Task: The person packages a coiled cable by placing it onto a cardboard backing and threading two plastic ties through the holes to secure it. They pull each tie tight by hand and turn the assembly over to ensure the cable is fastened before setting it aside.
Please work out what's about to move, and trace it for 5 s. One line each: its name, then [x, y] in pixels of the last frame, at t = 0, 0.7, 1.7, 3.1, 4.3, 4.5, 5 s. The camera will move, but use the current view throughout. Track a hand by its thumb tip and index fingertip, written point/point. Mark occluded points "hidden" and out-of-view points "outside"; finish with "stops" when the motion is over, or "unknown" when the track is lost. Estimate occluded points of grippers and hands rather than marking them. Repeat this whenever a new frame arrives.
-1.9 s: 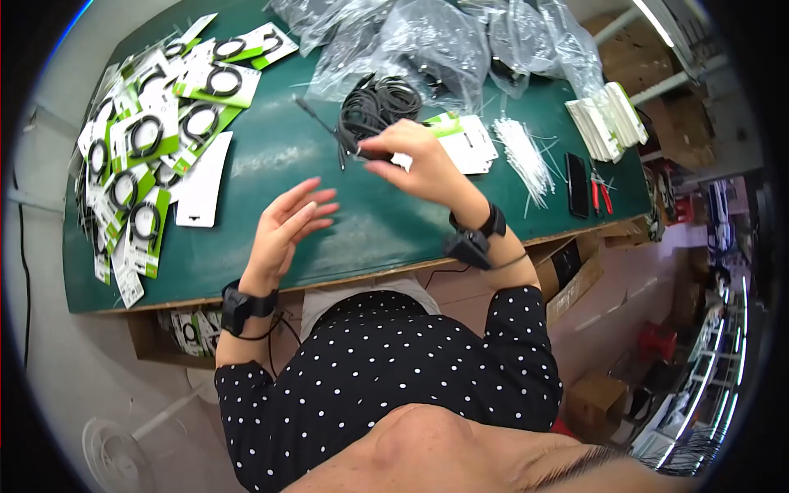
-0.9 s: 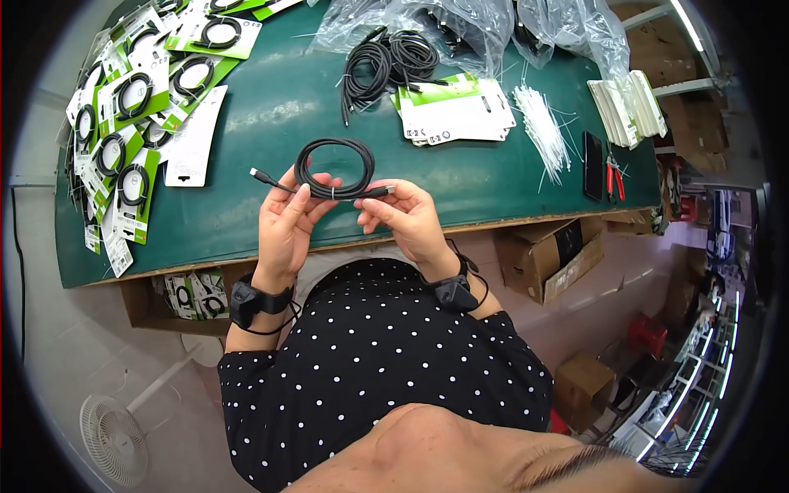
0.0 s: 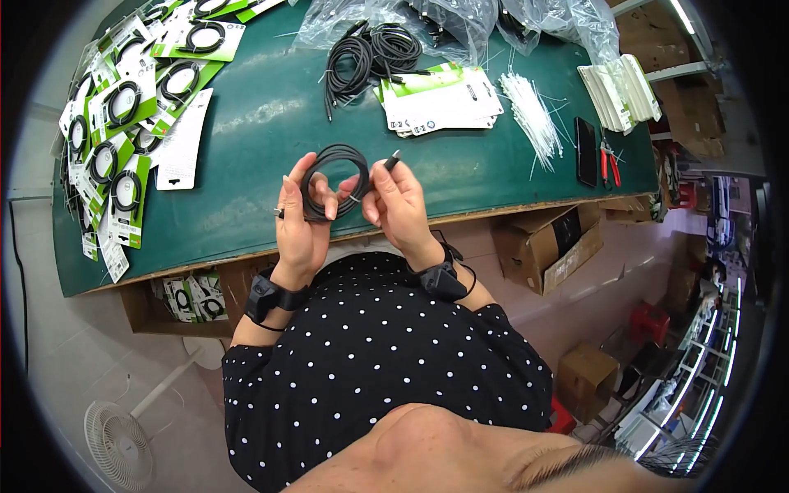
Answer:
coiled black cable: [335, 182] [345, 205] [352, 223] [341, 199] [344, 224] [346, 218] [346, 216]
left hand: [286, 180]/[314, 160] [330, 195]/[333, 171] [350, 219]/[351, 192] [324, 186]/[332, 166] [326, 201]/[340, 186] [338, 204]/[349, 184] [325, 195]/[342, 184]
right hand: [385, 167]/[373, 175] [357, 196]/[348, 199] [364, 215]/[356, 205] [356, 171]/[347, 156] [349, 203]/[337, 196] [353, 192]/[343, 192] [353, 192]/[354, 213]

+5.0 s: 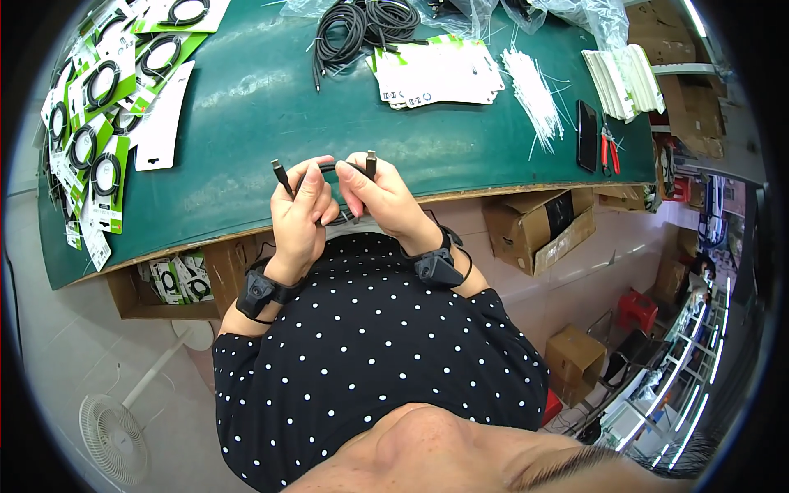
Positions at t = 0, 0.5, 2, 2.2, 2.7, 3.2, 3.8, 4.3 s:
coiled black cable: [333, 192] [339, 202] [371, 205] [382, 211] [421, 178] [424, 184] [513, 144] [516, 132]
green and white cardboard backing card: [436, 71] [436, 71] [436, 71] [436, 71] [436, 71] [436, 71] [440, 64] [400, 108]
left hand: [311, 169]/[330, 158] [312, 173]/[334, 166] [373, 165]/[360, 191] [400, 173]/[380, 193] [413, 128]/[403, 168] [418, 132]/[395, 176] [430, 96]/[446, 72] [339, 149]/[370, 124]
right hand: [341, 167]/[342, 189] [352, 179]/[364, 211] [400, 241]/[401, 220] [408, 246]/[407, 230] [431, 218]/[440, 209] [436, 224]/[446, 215] [501, 172]/[513, 164] [504, 161]/[516, 152]

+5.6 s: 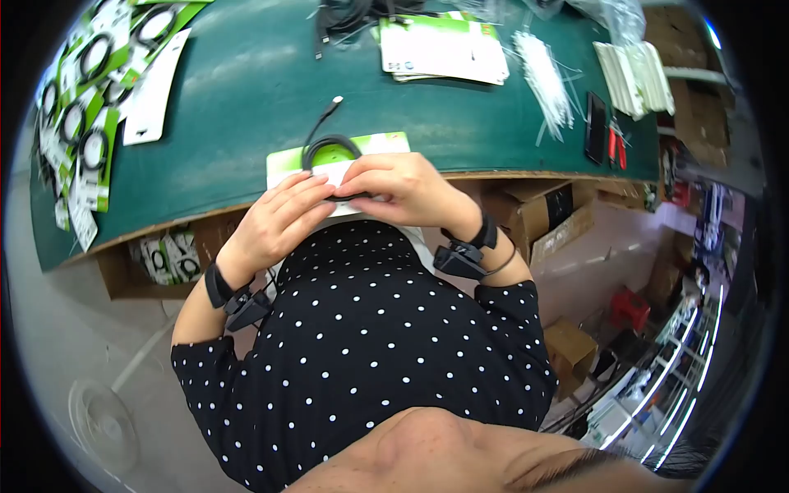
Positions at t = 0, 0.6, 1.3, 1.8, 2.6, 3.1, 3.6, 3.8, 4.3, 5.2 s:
coiled black cable: [333, 166] [329, 168] [331, 168] [331, 167] [331, 171] [331, 169] [333, 167] [331, 165] [331, 128] [331, 123]
green and white cardboard backing card: [339, 175] [348, 176] [352, 174] [351, 175] [348, 177] [347, 177] [347, 178] [349, 174] [355, 141] [350, 140]
white plastic zip tie: hidden hidden hidden [540, 122] [434, 135] [398, 122] [404, 127] [427, 113] [363, 198] [353, 192]
left hand: [315, 222]/[330, 202] [306, 219]/[326, 200] [305, 219]/[327, 199] [307, 218]/[327, 200] [311, 222]/[332, 203] [314, 222]/[332, 201] [313, 219]/[333, 198] [311, 210]/[331, 190] [301, 150]/[317, 135] [301, 148]/[318, 132]
right hand: [354, 206]/[346, 192] [427, 130]/[431, 113] [541, 101]/[542, 101] [543, 104]/[543, 104] [444, 134]/[441, 114] [401, 122]/[396, 108] [403, 126]/[402, 124] [421, 123]/[423, 120] [364, 186]/[362, 176] [347, 175]/[344, 173]

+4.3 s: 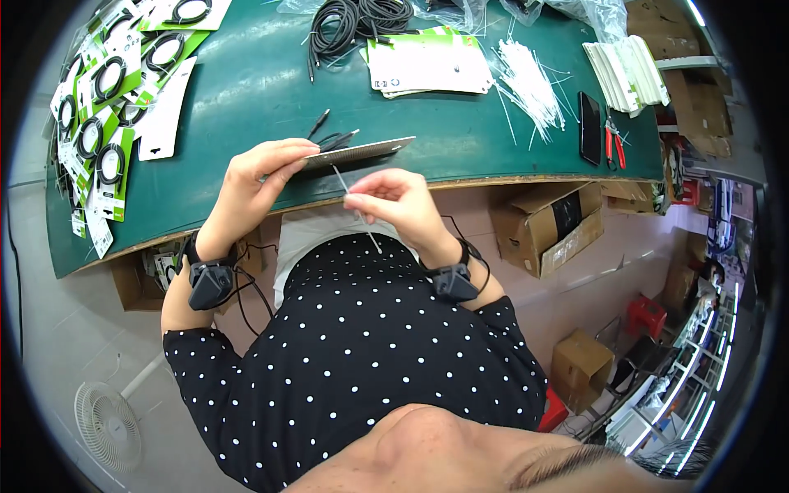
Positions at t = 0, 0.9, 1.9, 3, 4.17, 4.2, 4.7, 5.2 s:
coiled black cable: [323, 144] [323, 139] [329, 148] [340, 158] hidden hidden hidden hidden
green and white cardboard backing card: [345, 155] [341, 154] [347, 163] [353, 183] [362, 252] [362, 252] [358, 251] [353, 251]
white plastic zip tie: [356, 208] [348, 204] [350, 214] [336, 219] [363, 203] [363, 203] [352, 227] [349, 228]
left hand: [297, 165]/[311, 151] [297, 163]/[312, 148] [307, 176]/[320, 161] [302, 180]/[317, 163] [336, 225]/[348, 218] stops
right hand: [357, 197]/[355, 188] [341, 187]/[340, 186] [341, 192]/[338, 191] [344, 205]/[337, 189] [367, 203]/[356, 163] [367, 200]/[357, 162] [359, 224]/[348, 214] [361, 221]/[355, 212]

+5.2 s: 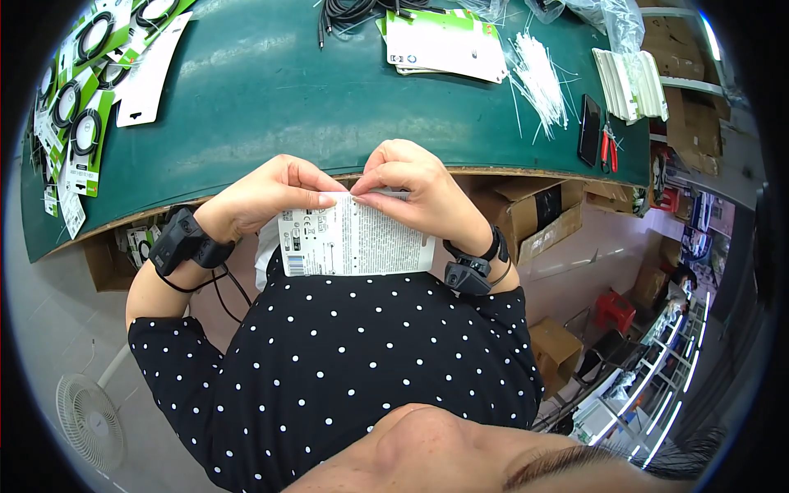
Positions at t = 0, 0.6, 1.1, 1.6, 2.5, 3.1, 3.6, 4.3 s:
green and white cardboard backing card: [355, 234] [357, 238] [358, 240] [353, 242] [358, 246] [386, 266] [376, 265] [381, 278]
white plastic zip tie: [353, 210] hidden hidden hidden hidden hidden [367, 240] [365, 264]
left hand: [332, 203]/[346, 198] [351, 221]/[352, 206] [352, 221]/[352, 211] [340, 230]/[343, 214] [357, 230]/[346, 220] [341, 272]/[351, 267] [339, 269]/[348, 265] [346, 278]/[350, 272]
right hand: [366, 202]/[361, 193] [368, 213]/[359, 204] [377, 219]/[362, 211] [368, 222]/[357, 217] [374, 227]/[363, 221] [378, 244]/[363, 237] [373, 230]/[371, 223] [383, 261]/[380, 252]

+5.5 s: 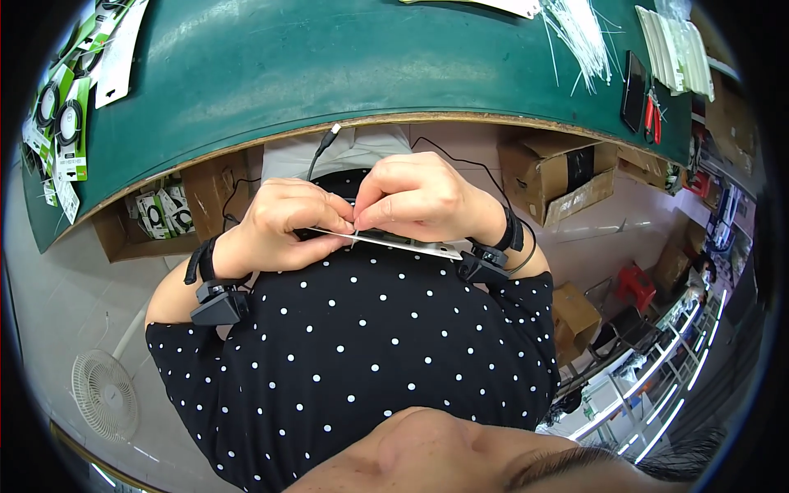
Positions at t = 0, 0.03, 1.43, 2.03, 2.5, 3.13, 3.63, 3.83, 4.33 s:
green and white cardboard backing card: [380, 240] [380, 240] [379, 223] [368, 134] [354, 94] [334, 96] [327, 111] [336, 108] [339, 109]
white plastic zip tie: [355, 235] [355, 236] [358, 212] [331, 130] [321, 134] [310, 137] [324, 120] [325, 133] [313, 136]
left hand: [339, 239]/[339, 231] [339, 238]/[339, 231] [339, 227]/[339, 218] [319, 146]/[314, 126] [301, 119]/[288, 107] [295, 116]/[277, 106] [290, 125]/[283, 103] [301, 117]/[293, 98] [306, 114]/[301, 97]
right hand: [371, 223]/[368, 220] [371, 223]/[369, 220] [380, 199]/[376, 192] [351, 168]/[343, 164] [321, 168]/[326, 166] [329, 169]/[334, 172] [358, 130]/[369, 125] [346, 153]/[353, 154] [337, 139]/[339, 146]

